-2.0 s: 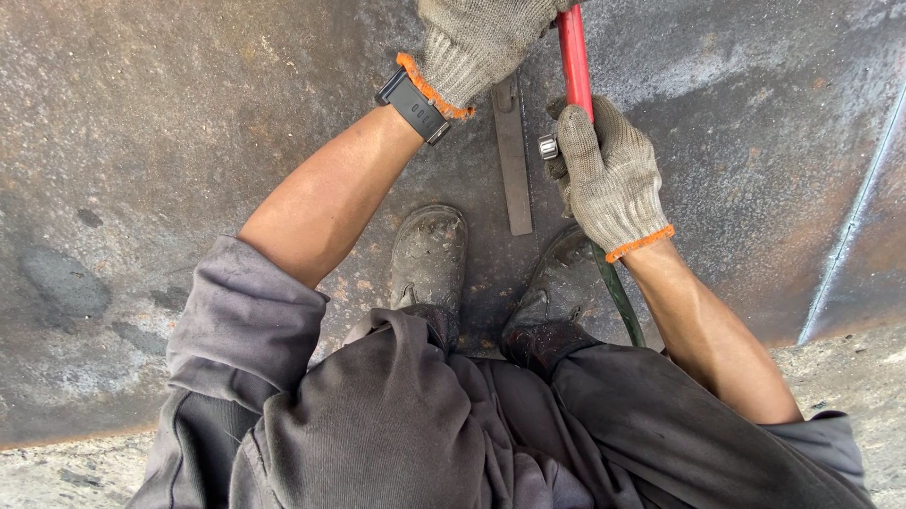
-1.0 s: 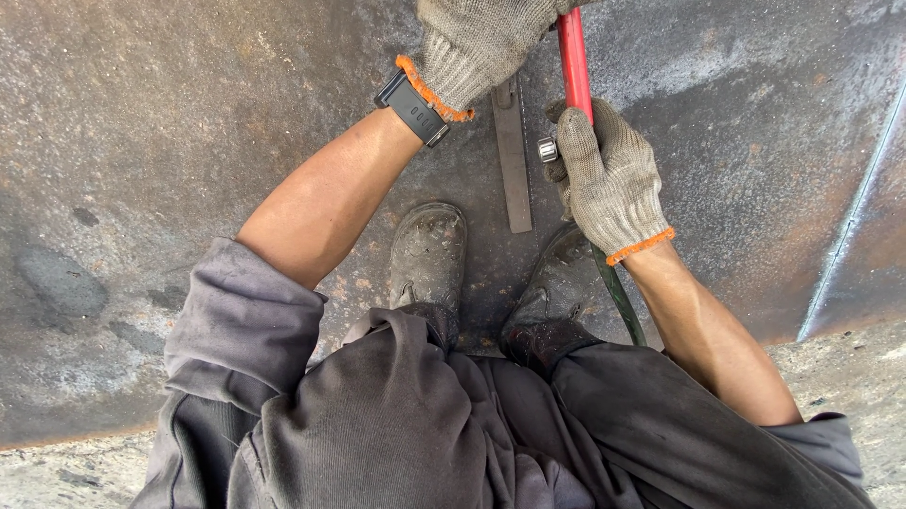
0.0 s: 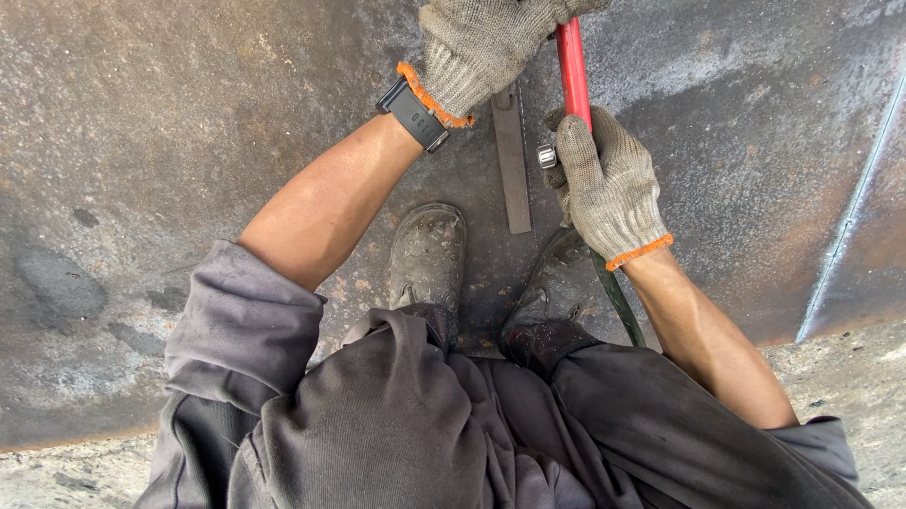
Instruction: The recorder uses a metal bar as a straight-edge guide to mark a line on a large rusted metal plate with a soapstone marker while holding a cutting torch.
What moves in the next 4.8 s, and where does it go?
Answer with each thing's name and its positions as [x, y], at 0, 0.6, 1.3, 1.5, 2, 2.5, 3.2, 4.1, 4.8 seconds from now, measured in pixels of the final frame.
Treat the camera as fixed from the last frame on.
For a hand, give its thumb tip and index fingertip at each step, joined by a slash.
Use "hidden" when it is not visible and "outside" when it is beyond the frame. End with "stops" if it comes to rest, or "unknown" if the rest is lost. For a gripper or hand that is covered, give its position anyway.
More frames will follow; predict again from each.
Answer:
cutting torch with red handle: [575, 78] [575, 83] [576, 91] [574, 93] [574, 96] [575, 100] [575, 105] stops
left hand: [577, 5]/[576, 6] [577, 10]/[581, 6] [586, 13]/[578, 10] [595, 17]/[572, 17] [591, 26]/[565, 17] [593, 27]/[559, 21] [595, 33]/[564, 23] [597, 45]/[571, 29] [580, 35]/[565, 12]
right hand: [559, 123]/[554, 127] [561, 127]/[557, 129] [561, 136]/[557, 136] [562, 138]/[557, 141] [561, 143]/[556, 145] [562, 146]/[557, 147] [561, 152]/[556, 153] stops

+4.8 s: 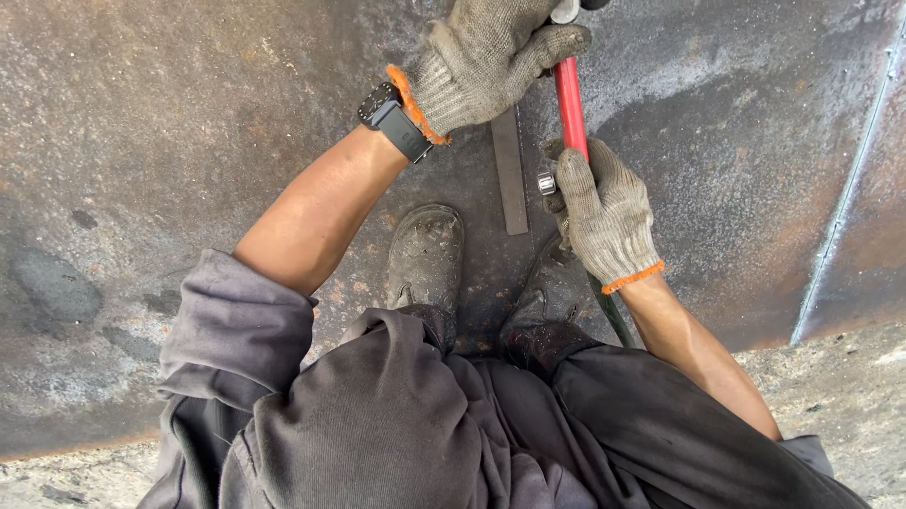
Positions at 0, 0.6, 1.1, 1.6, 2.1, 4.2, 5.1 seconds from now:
left hand: [576, 37]/[560, 16] [580, 28]/[590, 9] [573, 91]/[563, 90] [602, 257]/[583, 241] [414, 294]/[411, 283] [575, 481]/[526, 435] [458, 386]/[422, 358]
right hand: [561, 152]/[551, 151] [565, 154]/[555, 150] [568, 152]/[563, 147] [566, 150]/[563, 147] [566, 152]/[562, 147] [564, 165]/[560, 162] [566, 174]/[564, 166]

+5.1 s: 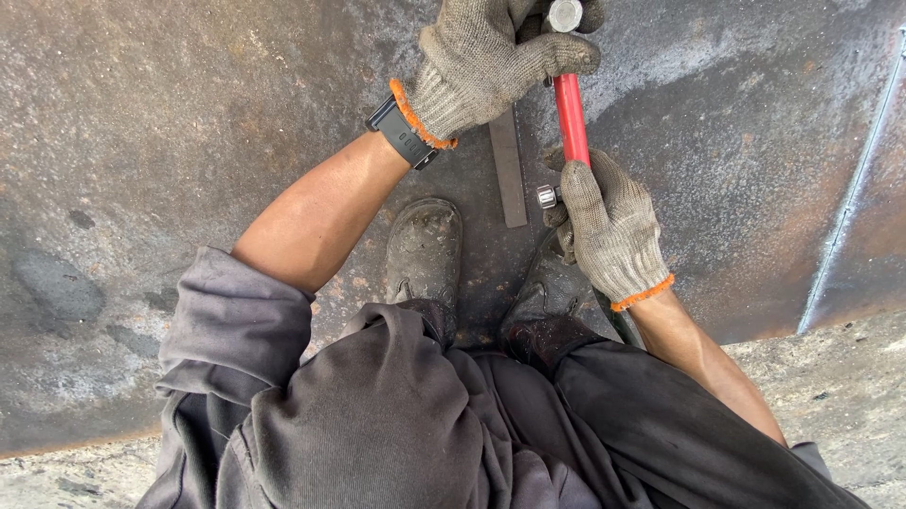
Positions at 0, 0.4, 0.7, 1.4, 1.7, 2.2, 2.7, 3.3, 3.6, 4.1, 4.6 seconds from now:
cutting torch with red handle: [571, 119] [570, 122] [569, 125] [571, 129] [572, 131] [571, 134] [573, 138] [571, 145] [572, 147] [574, 151] [575, 155]
left hand: [456, 390]/[419, 362] [444, 397]/[406, 371] [440, 395]/[404, 367] [440, 394]/[402, 371] [485, 437]/[428, 405] [571, 366]/[485, 332] [526, 419]/[456, 388] [451, 398]/[410, 380] [446, 401]/[406, 384] [445, 402]/[404, 392] [441, 393]/[399, 389]
right hand: [565, 170]/[564, 160] [564, 173]/[560, 163] [564, 176]/[563, 165] [567, 178]/[561, 169] [567, 180]/[558, 171] [567, 184]/[564, 176] [568, 187]/[564, 178] [566, 192]/[569, 183] [568, 196]/[572, 187] stops

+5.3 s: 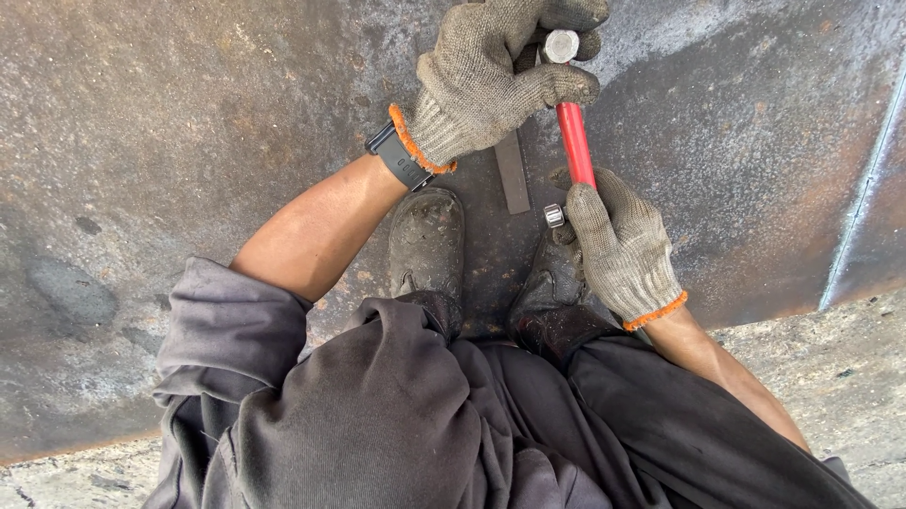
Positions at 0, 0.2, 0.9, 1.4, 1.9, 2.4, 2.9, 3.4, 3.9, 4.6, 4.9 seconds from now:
cutting torch with red handle: [573, 141] [575, 143] [576, 150] [577, 154] [578, 157] [580, 160] [582, 162] [584, 166] [586, 169] stops
right hand: [571, 192]/[572, 182] [571, 192]/[571, 184] [569, 197]/[567, 193] [571, 201]/[566, 192] [573, 205]/[572, 202] [575, 208]/[573, 201] [578, 210]/[576, 204] [580, 213]/[579, 216] [582, 218]/[579, 217] [582, 222]/[581, 210] [582, 223]/[583, 209]

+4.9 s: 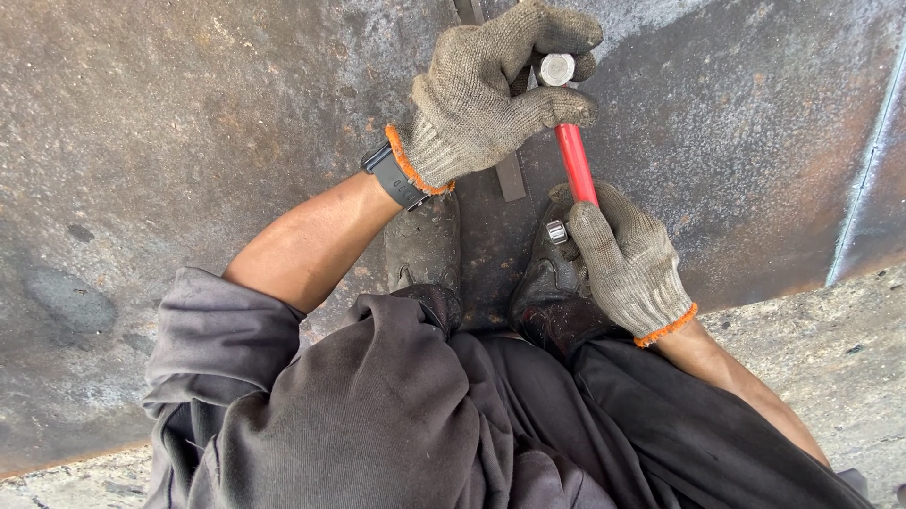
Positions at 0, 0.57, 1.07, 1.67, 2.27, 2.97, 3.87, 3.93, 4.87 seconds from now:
cutting torch with red handle: [575, 160] [576, 163] [578, 167] [579, 171] [581, 175] [583, 179] [582, 183] stops
left hand: [443, 384]/[405, 366] [444, 370]/[395, 354] [443, 376]/[402, 381] [447, 374]/[401, 369] [444, 381]/[403, 366] [449, 389]/[412, 380] [440, 385]/[411, 376] [442, 389]/[410, 381] [589, 144]/[593, 70]
right hand: [572, 210]/[574, 196] [574, 213]/[575, 202] [578, 215]/[577, 201] [578, 217]/[580, 200] [580, 222]/[584, 197] [581, 225]/[581, 206] [581, 231]/[588, 206] [582, 232]/[589, 206] [583, 237]/[586, 225]

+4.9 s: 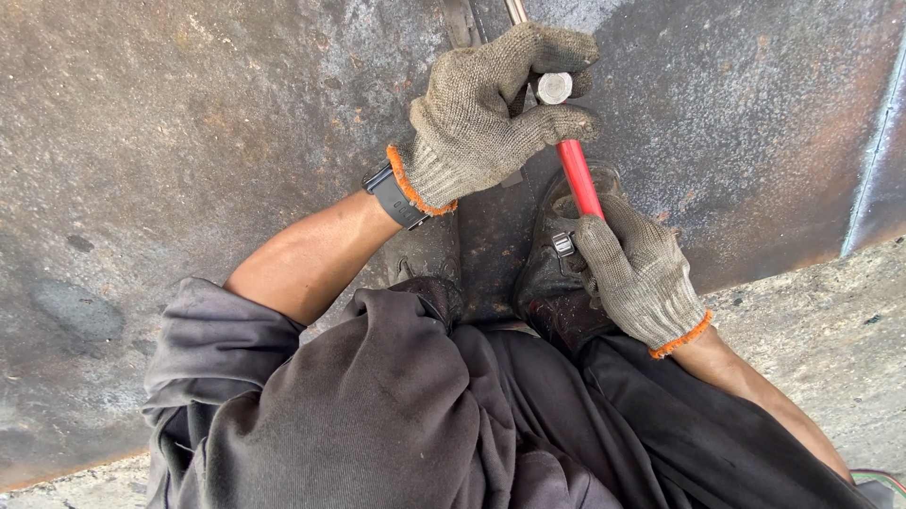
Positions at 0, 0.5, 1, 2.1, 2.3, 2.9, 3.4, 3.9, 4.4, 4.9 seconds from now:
cutting torch with red handle: [578, 174] [580, 176] [582, 180] [584, 188] [585, 189] [589, 193] [588, 195] [589, 198] stops
left hand: [582, 129]/[582, 50] [584, 133]/[584, 58] [584, 133]/[585, 57] [589, 142]/[589, 68] [587, 143]/[587, 71] [591, 148]/[592, 73] [592, 149]/[592, 79] [595, 156]/[592, 83] [596, 155]/[593, 86] [595, 164]/[593, 90]
right hand: [582, 225]/[586, 212] [584, 225]/[589, 213] [585, 228]/[588, 219] [588, 234]/[590, 233] [589, 235]/[591, 230] [589, 240]/[589, 236] [590, 242]/[592, 238] [590, 245]/[592, 238] stops

